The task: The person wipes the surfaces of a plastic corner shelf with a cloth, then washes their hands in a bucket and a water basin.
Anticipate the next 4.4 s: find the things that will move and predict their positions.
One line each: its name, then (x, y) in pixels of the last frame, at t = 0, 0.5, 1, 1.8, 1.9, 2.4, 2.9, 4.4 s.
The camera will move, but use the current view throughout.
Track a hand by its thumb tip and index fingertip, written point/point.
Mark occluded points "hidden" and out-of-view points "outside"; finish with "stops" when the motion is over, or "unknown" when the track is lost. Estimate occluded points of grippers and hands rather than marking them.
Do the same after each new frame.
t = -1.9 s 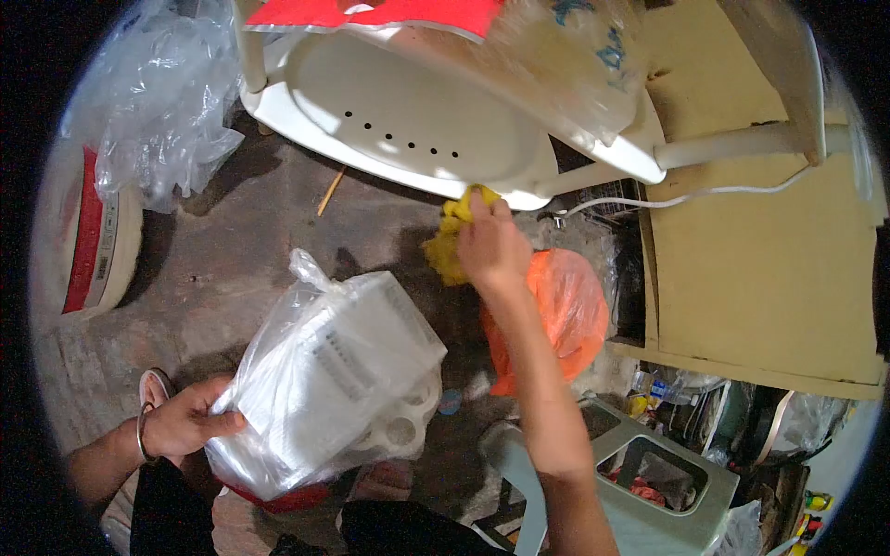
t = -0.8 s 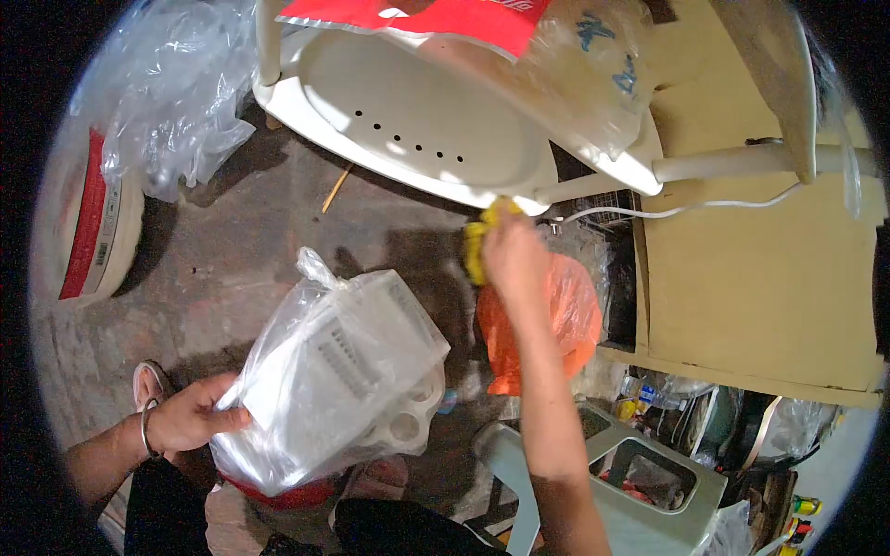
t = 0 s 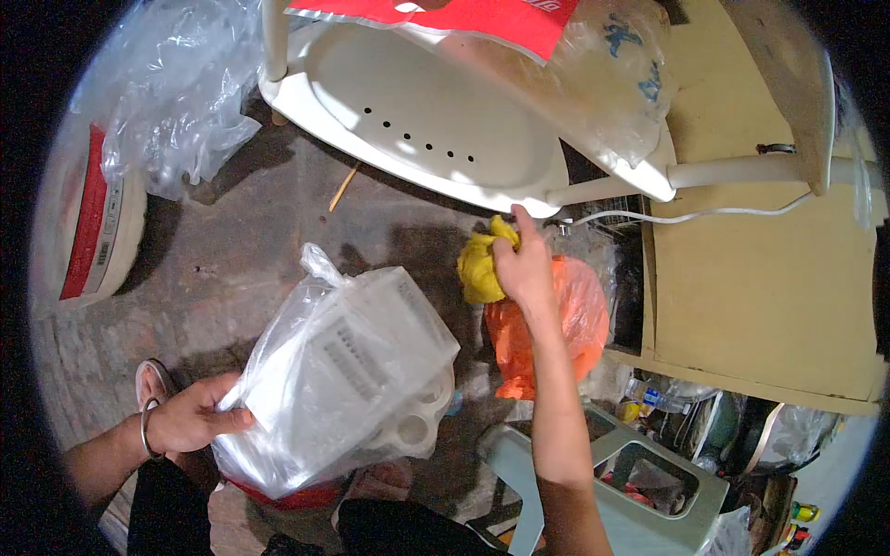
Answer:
yellow cleaning cloth: (483, 263) (480, 265) (486, 265) (496, 251) (478, 263) (489, 254) (502, 243) (461, 273)
right hand: (503, 239)/(521, 207) (507, 241)/(520, 212) (508, 243)/(524, 212) (508, 229)/(535, 196) (498, 240)/(513, 207) (502, 231)/(520, 194) (514, 220)/(530, 188) (472, 261)/(475, 209)

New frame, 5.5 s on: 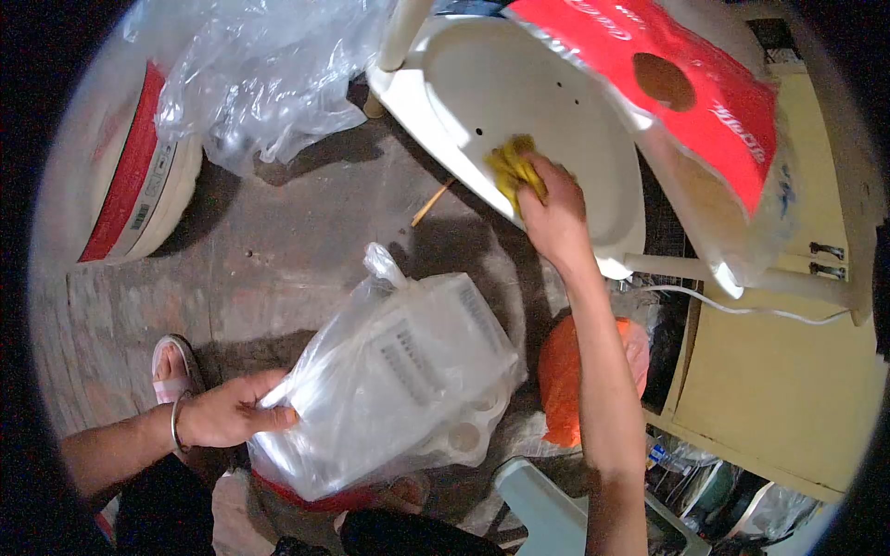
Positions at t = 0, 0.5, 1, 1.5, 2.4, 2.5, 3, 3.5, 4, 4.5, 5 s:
yellow cleaning cloth: (513, 168) (610, 125) (451, 96) (522, 113) (518, 95) (518, 97) (514, 95) (519, 99) (517, 97) (478, 117) (476, 117)
clear bag of white plastic trays: (387, 381) (368, 357) (369, 356) (372, 377) (350, 338) (346, 337) (346, 328) (349, 326) (349, 325) (353, 332) (352, 336)
small red and clear plastic bag: (323, 502) (318, 479) (309, 483) (300, 493) (300, 465) (296, 463) (238, 448) (242, 446) (242, 445) (259, 455) (260, 459)
left hand: (301, 421)/(308, 405) (273, 401)/(284, 391) (278, 401)/(290, 386) (280, 413)/(284, 402) (258, 384)/(268, 375) (255, 381)/(265, 372) (255, 375)/(268, 362) (260, 373)/(274, 361) (259, 368)/(272, 360) (265, 376)/(278, 367) (265, 380)/(277, 369)
right hand: (521, 188)/(527, 155) (611, 133)/(621, 117) (477, 104)/(458, 85) (545, 82)/(542, 56) (514, 59)/(507, 41) (520, 59)/(511, 41) (514, 59)/(503, 42) (515, 64)/(504, 46) (518, 61)/(508, 41) (469, 84)/(449, 58) (465, 89)/(441, 59)

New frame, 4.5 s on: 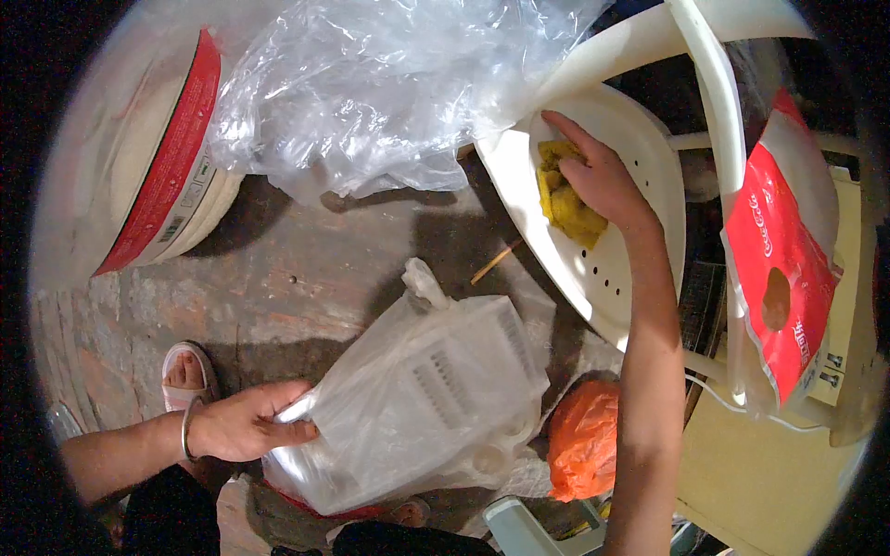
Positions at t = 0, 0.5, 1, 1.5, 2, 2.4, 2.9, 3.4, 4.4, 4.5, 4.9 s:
yellow cleaning cloth: (566, 197) (564, 197) (564, 198) (643, 170) (561, 201) (625, 132) (561, 91) (542, 163) (592, 284) (614, 309) (601, 307)
clear bag of white plastic trays: (414, 400) (412, 404) (419, 404) (404, 392) (435, 406) (427, 422) (430, 412) (442, 438) (394, 452) (388, 439) (377, 439)
small red and clear plastic bag: (309, 509) (309, 512) (315, 512) (329, 511) (364, 522) (365, 528) (362, 521) (364, 539) outside outside outside
left hand: (319, 435)/(328, 421) (319, 438)/(327, 422) (326, 437)/(334, 424) (309, 432)/(318, 413) (341, 447)/(351, 424) (334, 457)/(340, 438) (335, 450)/(343, 430) (356, 468)/(359, 450) (295, 530)/(287, 462) (285, 511)/(281, 449) (285, 507)/(280, 448)
right hand: (566, 160)/(550, 122) (561, 165)/(543, 121) (570, 169)/(546, 124) (665, 161)/(667, 152) (571, 192)/(568, 160) (651, 121)/(661, 113) (562, 107)/(556, 74) (553, 205)/(533, 173) (570, 314)/(579, 287) (601, 347)/(611, 320) (591, 318)/(606, 307)

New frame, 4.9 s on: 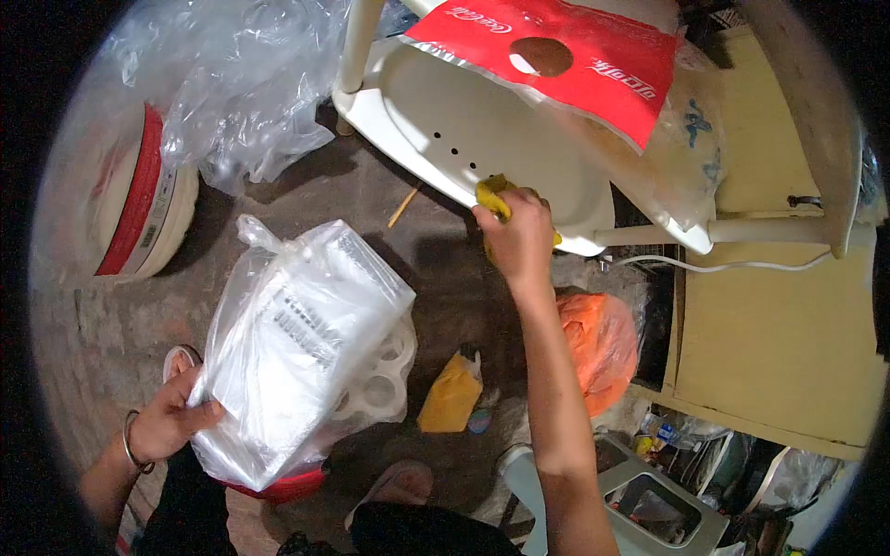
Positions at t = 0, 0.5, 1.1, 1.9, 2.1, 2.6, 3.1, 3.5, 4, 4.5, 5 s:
yellow cleaning cloth: (495, 199) (496, 202) (493, 200) (489, 200) (399, 144) (494, 204) (432, 483) (450, 463) (518, 352) (444, 319) (447, 207)
clear bag of white plastic trays: (302, 350) (309, 349) (300, 347) (288, 346) (285, 343) (293, 340) (397, 308) (555, 321) (590, 246) (538, 199) (537, 154)
small red and clear plastic bag: (285, 485) (286, 485) (277, 483) (265, 482) (265, 479) (270, 477) (374, 448) (466, 372) (547, 266) (504, 140) (494, 136)
left hand: (222, 409)/(229, 372) (229, 409)/(236, 378) (224, 409)/(234, 381) (217, 404)/(229, 377) (214, 405)/(226, 379) (214, 403)/(227, 374) (293, 343)/(313, 331) (386, 255)/(390, 260) (387, 134)/(402, 156) (375, 115)/(388, 122) (403, 83)/(405, 99)
right hand: (489, 212)/(501, 199) (489, 218)/(501, 197) (471, 214)/(501, 196) (487, 205)/(499, 185) (408, 150)/(400, 118) (504, 226)/(500, 202) (407, 414)/(390, 393) (488, 393)/(477, 373) (567, 276)/(552, 254) (466, 262)/(450, 253) (478, 152)/(469, 136)

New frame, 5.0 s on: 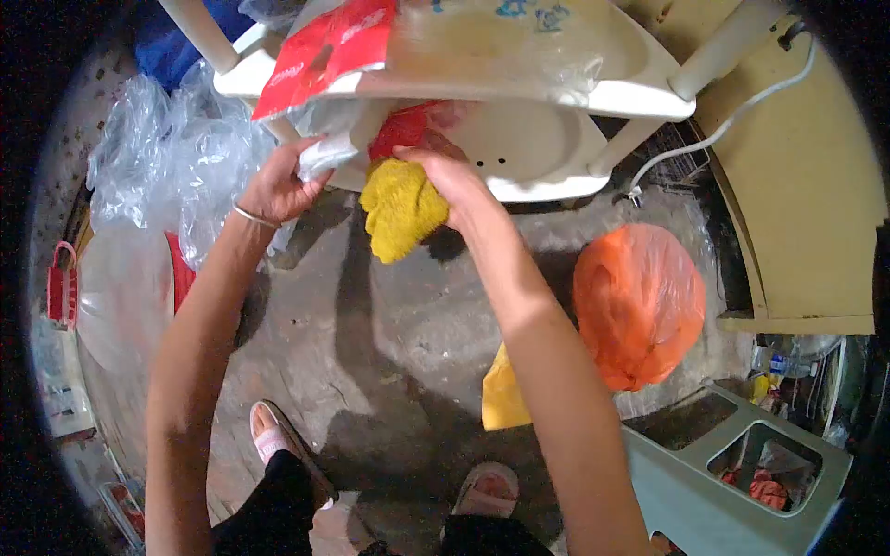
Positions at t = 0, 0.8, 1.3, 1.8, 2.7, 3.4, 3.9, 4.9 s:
yellow cleaning cloth: (402, 208) (469, 236) (362, 248) (397, 360) (454, 444) (472, 448) (452, 464) (491, 481)
clear bag of white plastic trays: (338, 133) (340, 148) (370, 180) stops
small red and clear plastic bag: (414, 129) (454, 142) (344, 144) (384, 146) (372, 134) (436, 239) (472, 381) (467, 401)
left hand: (317, 135)/(330, 144) (327, 146)/(311, 138) (300, 177)/(280, 146) (362, 173)/(345, 133) (352, 158)/(340, 119) (358, 257)/(367, 227) (399, 390)/(414, 353) (414, 375)/(426, 366)
right hand: (397, 151)/(392, 142) (492, 177)/(493, 169) (361, 186)/(375, 152) (386, 309)/(389, 273) (455, 401)/(444, 380) (464, 419)/(477, 363) (432, 430)/(451, 360) (470, 436)/(493, 390)

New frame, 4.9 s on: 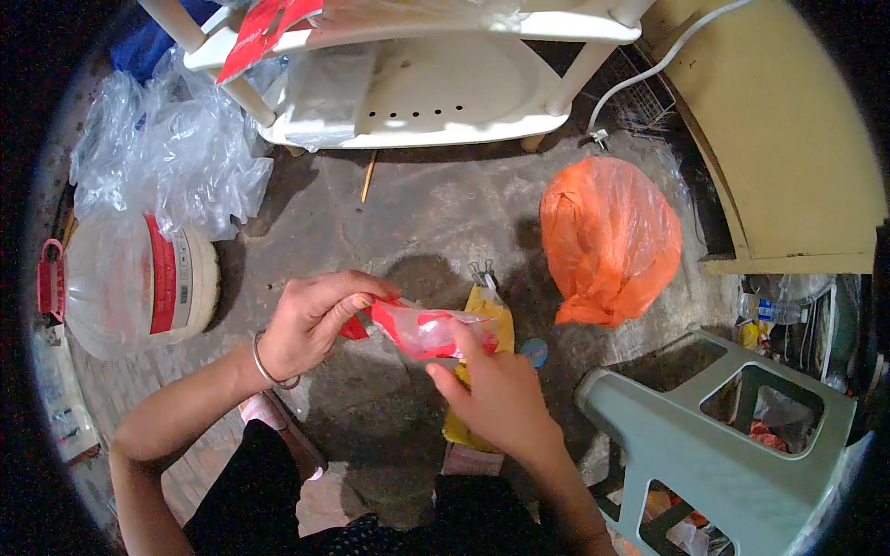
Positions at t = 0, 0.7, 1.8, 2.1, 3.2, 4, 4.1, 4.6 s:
yellow cleaning cloth: (463, 420) (456, 418) (455, 418) (453, 389) (570, 344) (519, 270) (494, 200) (507, 163)
small red and clear plastic bag: (428, 329) (428, 324) (415, 337) (366, 188) (337, 93) (326, 88) (310, 87) (325, 77)
filled orange plastic bag: (609, 239) (609, 239) (609, 239) (609, 239) (613, 236) (469, 143) (447, 106) (480, 68)
left hand: (368, 299)/(383, 292) (368, 302)/(380, 296) (371, 311)/(384, 307) (277, 183)/(298, 170) (335, 123)/(338, 81) (312, 115)/(320, 91) (312, 114)/(321, 92) (308, 113)/(318, 83)
right hand: (437, 370)/(459, 321) (428, 386)/(436, 329) (422, 375)/(445, 359) (443, 373)/(453, 322) (623, 291)/(603, 290) (550, 185)/(545, 177) (520, 117)/(514, 116) (513, 85)/(533, 104)

